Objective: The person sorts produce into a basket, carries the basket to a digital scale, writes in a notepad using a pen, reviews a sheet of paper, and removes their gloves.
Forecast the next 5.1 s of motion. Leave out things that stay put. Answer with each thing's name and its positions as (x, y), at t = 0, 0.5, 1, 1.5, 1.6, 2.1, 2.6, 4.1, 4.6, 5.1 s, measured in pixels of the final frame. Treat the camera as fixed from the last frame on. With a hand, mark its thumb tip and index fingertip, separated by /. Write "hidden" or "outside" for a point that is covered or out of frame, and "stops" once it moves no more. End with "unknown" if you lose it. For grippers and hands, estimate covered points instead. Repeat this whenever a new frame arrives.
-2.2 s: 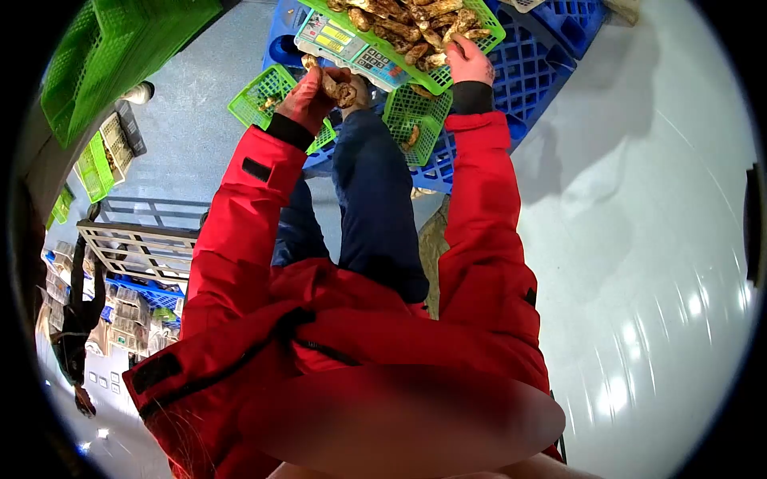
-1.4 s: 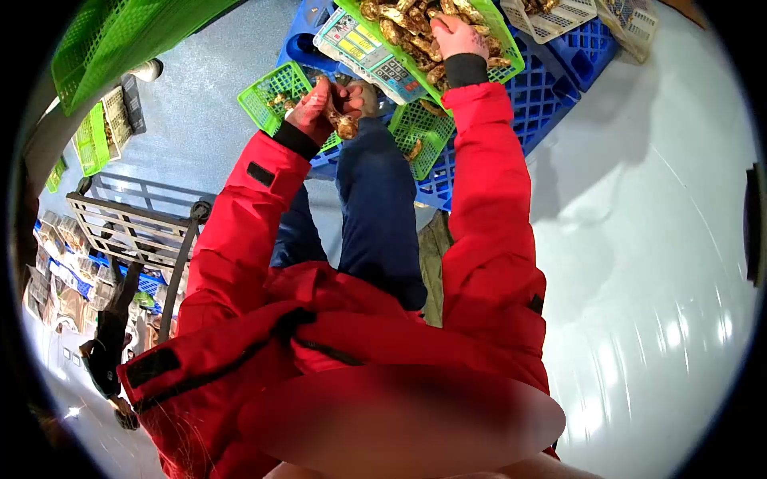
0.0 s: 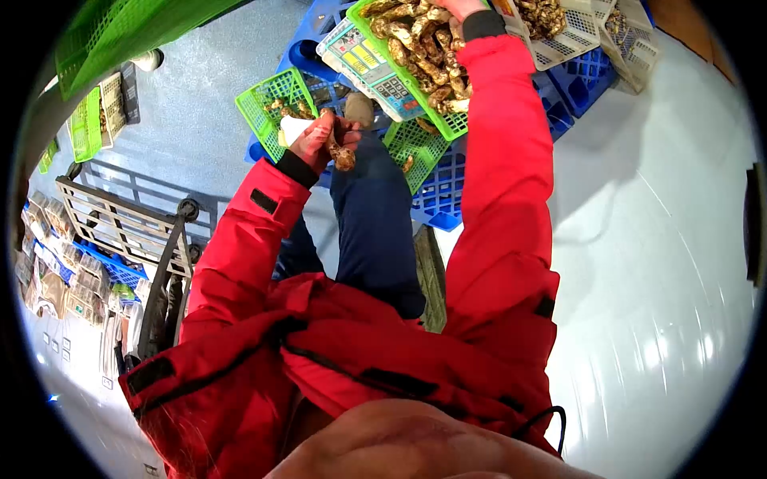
bunch of brown mushrooms: (339, 148) (335, 146) (297, 202) (315, 185) (322, 186) (321, 170) (317, 166) (277, 198) (248, 210) (209, 255)
pale thick-stemmed mushroom: hidden hidden hidden hidden hidden hidden hidden (333, 180) (288, 208) hidden
left hand: (323, 116)/(345, 121) (333, 150)/(335, 130) (294, 199)/(305, 184) (313, 191)/(322, 173) (320, 196)/(330, 174) (323, 180)/(333, 163) (317, 174)/(328, 156) (275, 204)/(285, 188) (247, 217)/(255, 201) (195, 254)/(212, 238)
right hand: outside/(438, 10) (350, 170)/(356, 153) (317, 226)/(321, 209) (494, 147)/(492, 137) (510, 126)/(506, 120) (471, 26)/(473, 25) (466, 22)/(472, 24) (327, 195)/(323, 172) (278, 234)/(283, 209) (264, 353)/(216, 298)

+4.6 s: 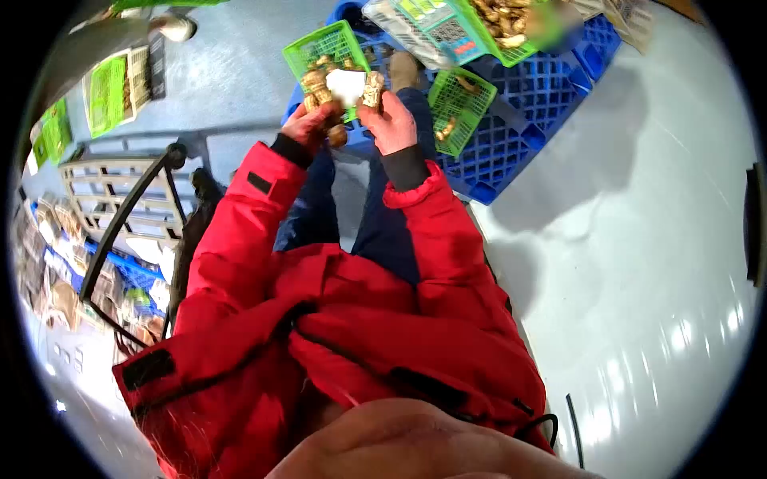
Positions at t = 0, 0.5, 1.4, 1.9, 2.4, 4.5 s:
bunch of brown mushrooms: (321, 101) (284, 115) (205, 45) hidden hidden hidden
left hand: (322, 104)/(329, 95) (270, 106)/(294, 96) (174, 31)/(195, 24) unknown
right hand: (359, 117)/(364, 97) (495, 3)/outside (395, 114)/(380, 109) (510, 115)/(494, 111) (296, 117)/(287, 88) (395, 184)/(397, 163)

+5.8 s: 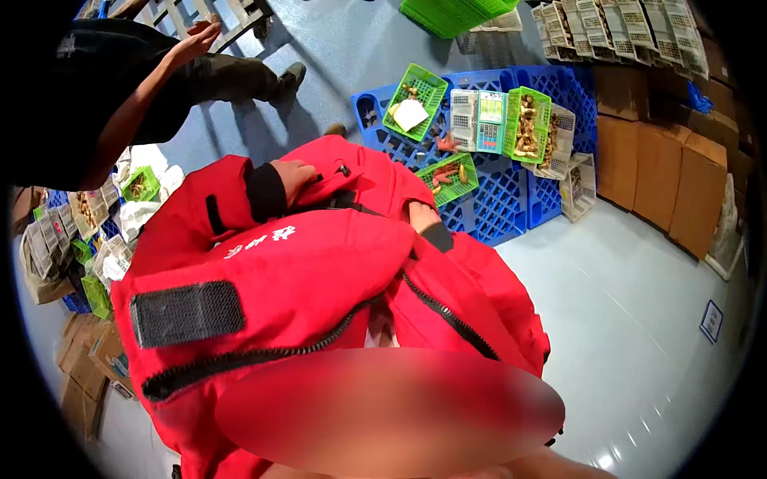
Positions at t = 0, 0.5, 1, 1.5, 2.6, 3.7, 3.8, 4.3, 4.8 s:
white spiral notebook: hidden hidden hidden hidden hidden (311, 175) (261, 176) (244, 159) (182, 179)
left hand: (302, 195)/(310, 187) (312, 189)/(321, 171) (321, 167)/(320, 163) (282, 177)/(277, 181) (303, 196)/(299, 191) (301, 157)/(287, 160) (250, 157)/(237, 167) (298, 210)/(275, 181) (81, 253)/(72, 264)
right hand: (410, 214)/(412, 205) (403, 207)/(404, 197) (392, 37)/(395, 29) (245, 18)/(247, 12) (416, 97)/(391, 104) (353, 136)/(347, 130) (350, 128)/(343, 127) (260, 131)/(237, 131) (181, 163)/(180, 164)

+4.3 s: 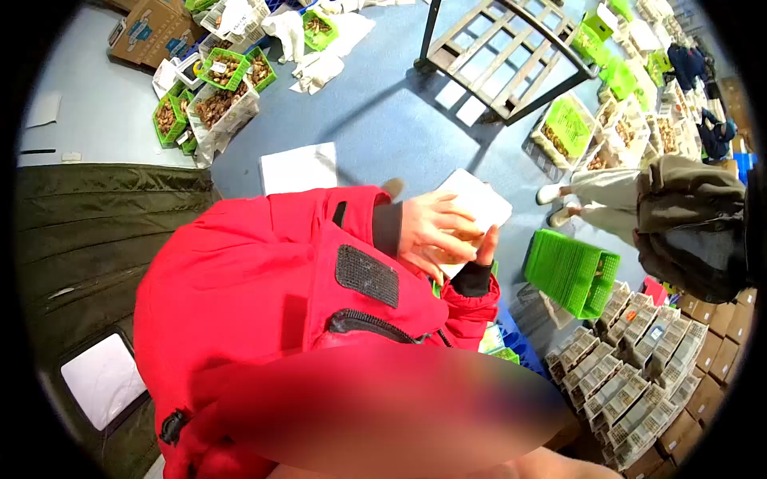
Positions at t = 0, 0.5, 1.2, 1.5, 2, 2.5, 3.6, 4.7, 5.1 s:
white spiral notebook: (472, 211) (399, 115) (414, 87) (446, 96) (480, 155) (465, 174) (476, 189) (468, 176) (469, 169)
black pen: hidden (438, 120) (422, 115) (464, 120) hidden hidden hidden hidden hidden
left hand: (443, 273)/(468, 250) outside (345, 26)/(370, 7) (401, 118)/(437, 79) (438, 126)/(468, 129) (448, 172)/(452, 184) (455, 189)/(462, 203) (430, 208)/(447, 206) (438, 185)/(455, 190)
right hand: (503, 226)/(482, 190) (421, 116)/(414, 111) (431, 89)/(430, 88) (467, 100)/(463, 97) (508, 182)/(496, 169) (500, 242)/(489, 222) (508, 262)/(497, 233) (502, 212)/(496, 204) (479, 193)/(488, 199)

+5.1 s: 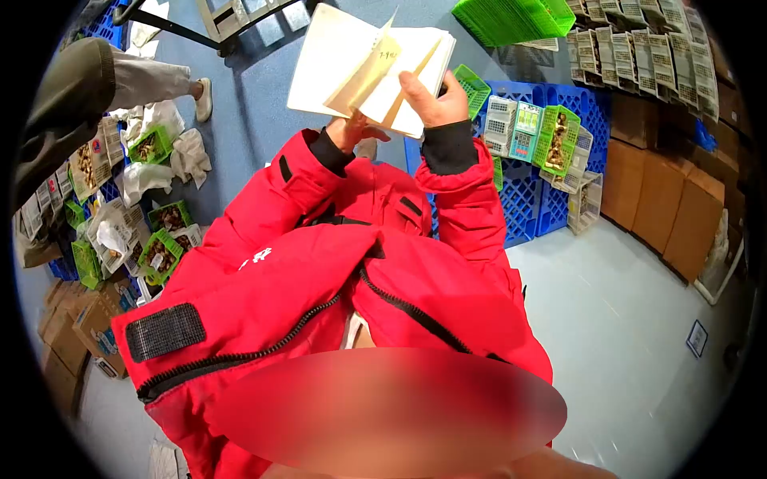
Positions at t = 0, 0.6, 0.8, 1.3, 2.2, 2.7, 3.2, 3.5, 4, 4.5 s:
white spiral notebook: (369, 72) (364, 77) (360, 75) (357, 80) (349, 78) (347, 76) (338, 73) (348, 77) (377, 64) (365, 79)
black pen: hidden (443, 100) hidden hidden (391, 141) (373, 121) (433, 106) (390, 104) (417, 124) (442, 144)
left hand: (370, 116)/(382, 94) (356, 99)/(367, 83) (354, 94)/(371, 84) (351, 96)/(366, 86) (341, 93)/(364, 87) (342, 98)/(363, 91) (333, 88)/(349, 74) (334, 103)/(364, 88) (351, 90)/(372, 85) (356, 101)/(375, 90)
right hand: (406, 80)/(415, 69) (415, 91)/(415, 80) (436, 83)/(444, 69) (428, 62)/(422, 38) (392, 113)/(386, 87) (341, 103)/(359, 76) (405, 94)/(403, 101) (363, 91)/(359, 100) (401, 81)/(383, 65) (486, 94)/(456, 80)

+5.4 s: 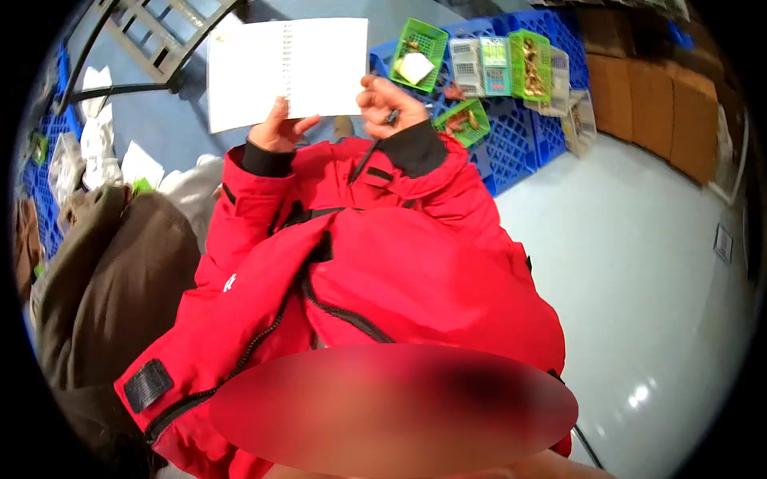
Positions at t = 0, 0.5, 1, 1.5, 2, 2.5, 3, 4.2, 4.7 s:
white spiral notebook: (288, 72) (289, 78) (312, 106) (287, 112) (283, 107) (280, 114) (299, 95) (297, 141) (294, 140)
black pen: (375, 144) (387, 165) (410, 98) (317, 73) (314, 69) (322, 73) (407, 62) (414, 129) (392, 141)
left hand: (282, 96)/(298, 82) (281, 99)/(292, 85) (306, 132)/(323, 117) (311, 147)/(315, 139) (312, 146)/(320, 138) (312, 151)/(319, 140) (304, 142)/(306, 121) (307, 176)/(314, 154) (304, 172)/(308, 145)
right hand: (387, 83)/(365, 86) (422, 111)/(382, 148) (423, 75)/(403, 87) (292, 66)/(295, 36) (299, 64)/(294, 38) (303, 69)/(301, 57) (389, 55)/(391, 43) (388, 117)/(390, 107) (353, 133)/(352, 117)

